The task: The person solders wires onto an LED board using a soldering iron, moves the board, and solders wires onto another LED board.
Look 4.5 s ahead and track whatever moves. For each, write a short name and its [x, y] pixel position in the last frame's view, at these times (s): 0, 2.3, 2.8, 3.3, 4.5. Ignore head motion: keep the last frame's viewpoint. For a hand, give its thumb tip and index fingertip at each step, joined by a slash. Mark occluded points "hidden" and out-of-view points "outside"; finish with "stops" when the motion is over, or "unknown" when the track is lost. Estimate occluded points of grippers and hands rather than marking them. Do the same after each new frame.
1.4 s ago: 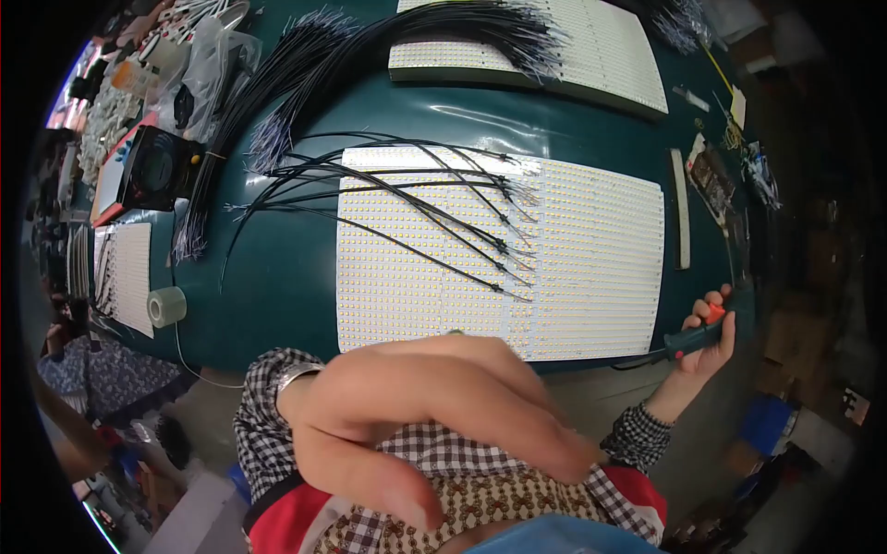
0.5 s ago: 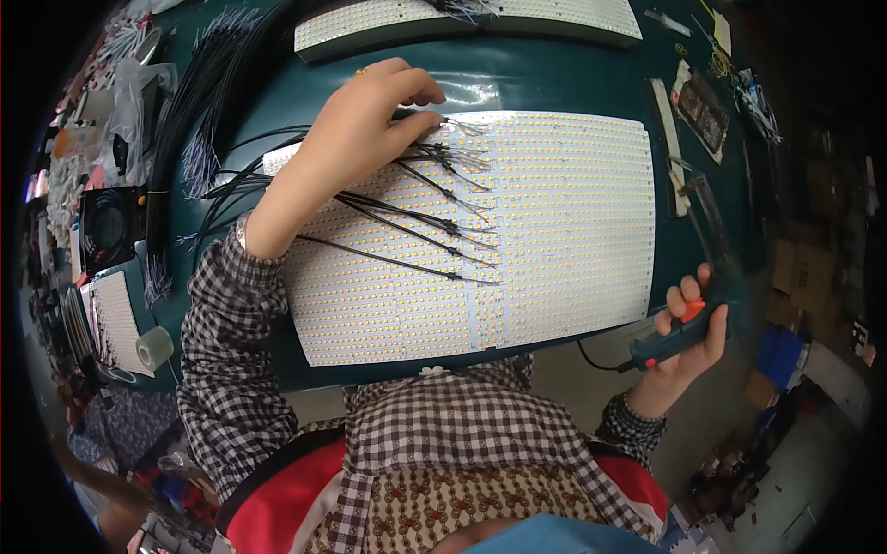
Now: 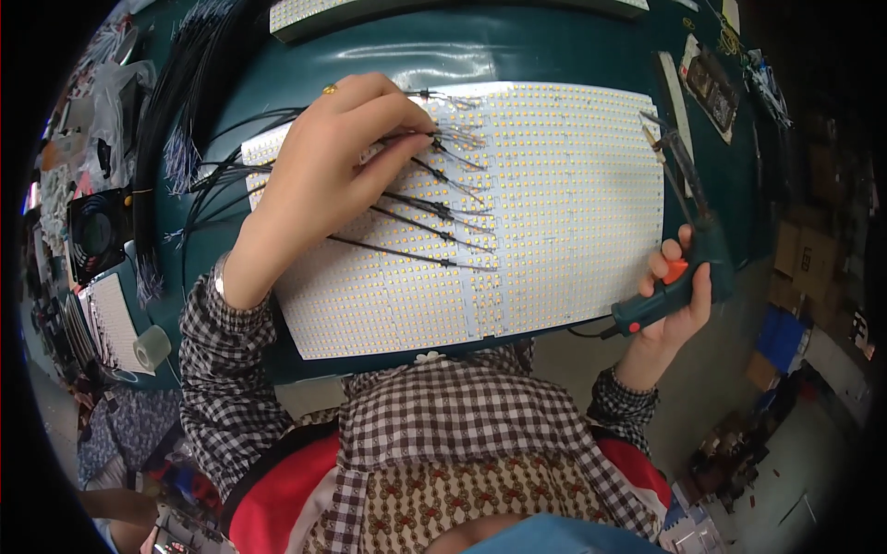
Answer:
green soldering gun: [707, 247] [720, 284] [686, 308] [649, 314] [577, 329]
black cable with stripped leads: hidden hidden [291, 228] [281, 244] [276, 238]
left hand: [408, 142]/[416, 125] [81, 94]/[119, 43] [439, 265]/[433, 262] [422, 276]/[418, 274] [411, 271]/[402, 275]
right hand: [707, 266]/[682, 227] [712, 303]/[704, 257] [678, 330]/[667, 286] [640, 346]/[627, 301] [564, 369]/[560, 313]

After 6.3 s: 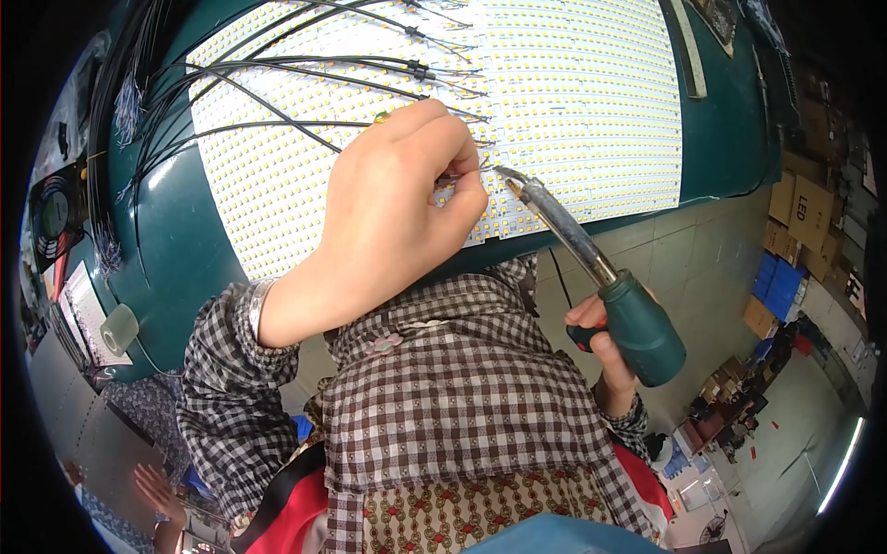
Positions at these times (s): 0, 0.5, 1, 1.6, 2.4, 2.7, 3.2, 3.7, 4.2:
green soldering gun: [619, 288] [620, 288] [638, 286] [647, 283] [637, 287] [633, 286] [632, 286] [645, 287] [665, 282]
black cable with stripped leads: hidden hidden [298, 117] [304, 105] [307, 102] [309, 103] [312, 102] [311, 112] [310, 121]
right hand: [587, 343]/[600, 273] [585, 342]/[604, 272] [606, 338]/[608, 287] [627, 332]/[612, 281] [607, 340]/[608, 287] [601, 337]/[609, 277] [598, 338]/[612, 273] [627, 338]/[609, 316] [644, 332]/[625, 287]

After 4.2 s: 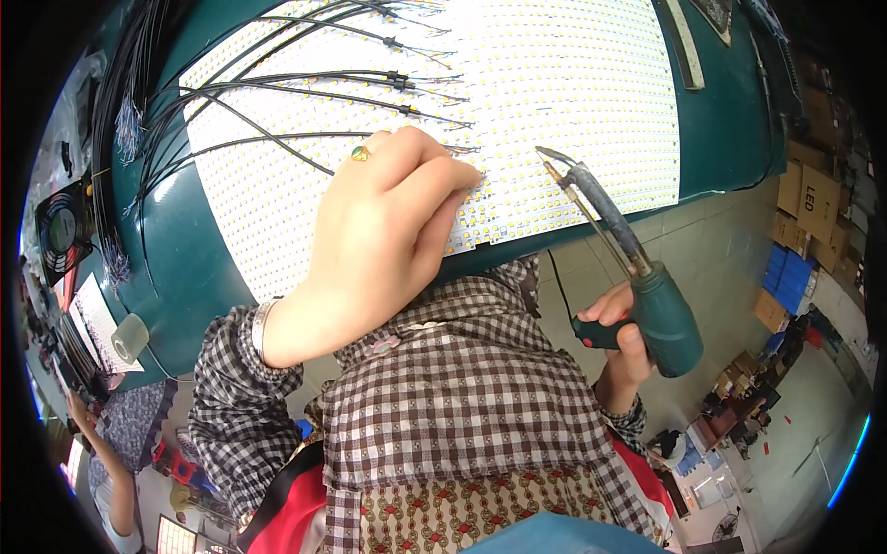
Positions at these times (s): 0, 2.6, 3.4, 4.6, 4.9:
green soldering gun: [650, 278] [716, 276] [710, 279] [675, 300] [668, 305]
black cable with stripped leads: [277, 141] [337, 86] stops
black cable with stripped leads: hidden hidden [305, 229] [329, 227] [333, 223]
right hand: [626, 332]/[610, 284] [690, 310]/[693, 255] [687, 321]/[687, 258] [653, 352]/[645, 294] [645, 358]/[630, 307]

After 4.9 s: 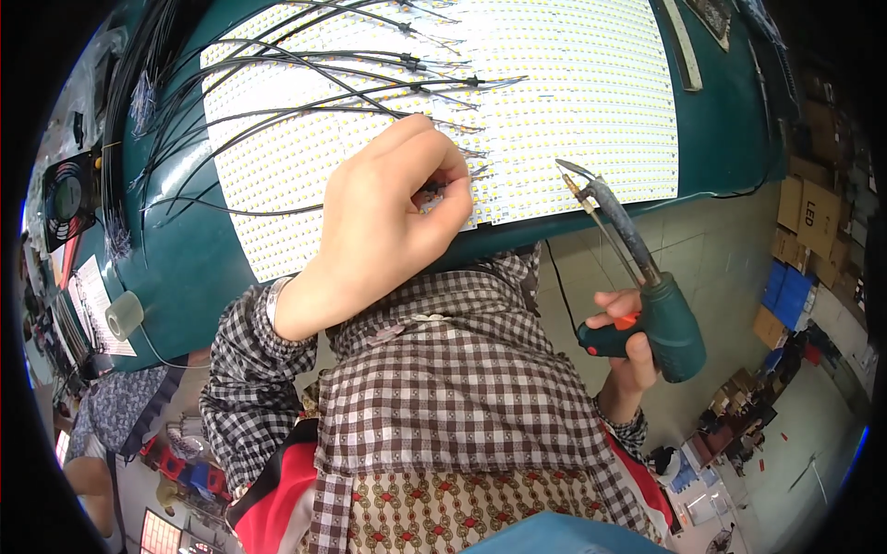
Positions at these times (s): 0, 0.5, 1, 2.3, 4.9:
green soldering gun: [658, 287] [630, 297] [621, 294] [645, 294] [638, 296]
black cable with stripped leads: [308, 211] [310, 209] [312, 208] [314, 207] [329, 191]
left hand: [455, 182]/[446, 182] [456, 186]/[448, 187] [457, 185]/[451, 186] [473, 178]/[464, 177] [488, 172]/[478, 170]
right hand: [637, 341]/[619, 291] [604, 350]/[597, 303] [589, 347]/[591, 300] [613, 345]/[619, 278] [602, 348]/[611, 290]

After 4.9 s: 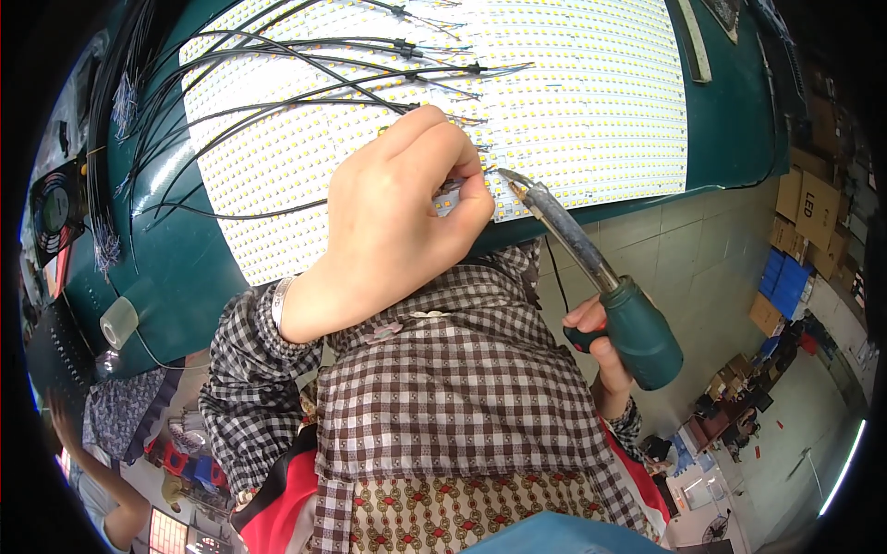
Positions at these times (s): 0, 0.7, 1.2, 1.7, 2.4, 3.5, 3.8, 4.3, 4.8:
green soldering gun: [621, 292] [620, 295] [655, 277] [727, 251] [776, 235] [753, 286] [762, 293] [745, 323] [721, 337]
black cable with stripped leads: [308, 205] [310, 204] [302, 205] [333, 256] stops
black cable with stripped leads: hidden hidden hidden hidden hidden hidden [295, 249] [321, 260] [329, 239]
left hand: [467, 178]/[458, 178] [469, 179]/[461, 176] [467, 172]/[459, 173] outside unknown
right hand: [586, 345]/[594, 286] [585, 349]/[598, 284] [626, 338]/[617, 284] [709, 298]/[704, 231] [755, 228]/[715, 215] [733, 319]/[733, 271] [739, 335]/[743, 259] [719, 369]/[724, 296] [694, 392]/[706, 315]

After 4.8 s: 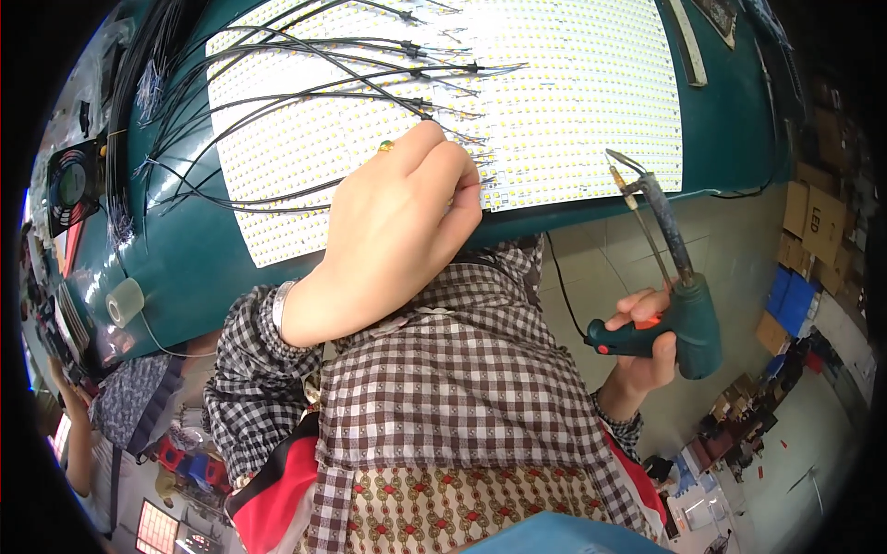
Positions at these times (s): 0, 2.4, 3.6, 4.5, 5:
green soldering gun: [689, 287] [618, 304] [621, 303] [617, 304] [611, 302]
right hand: [672, 345]/[670, 271] [588, 358]/[594, 296] [590, 355]/[586, 314] [585, 358]/[586, 311] [581, 355]/[589, 295]

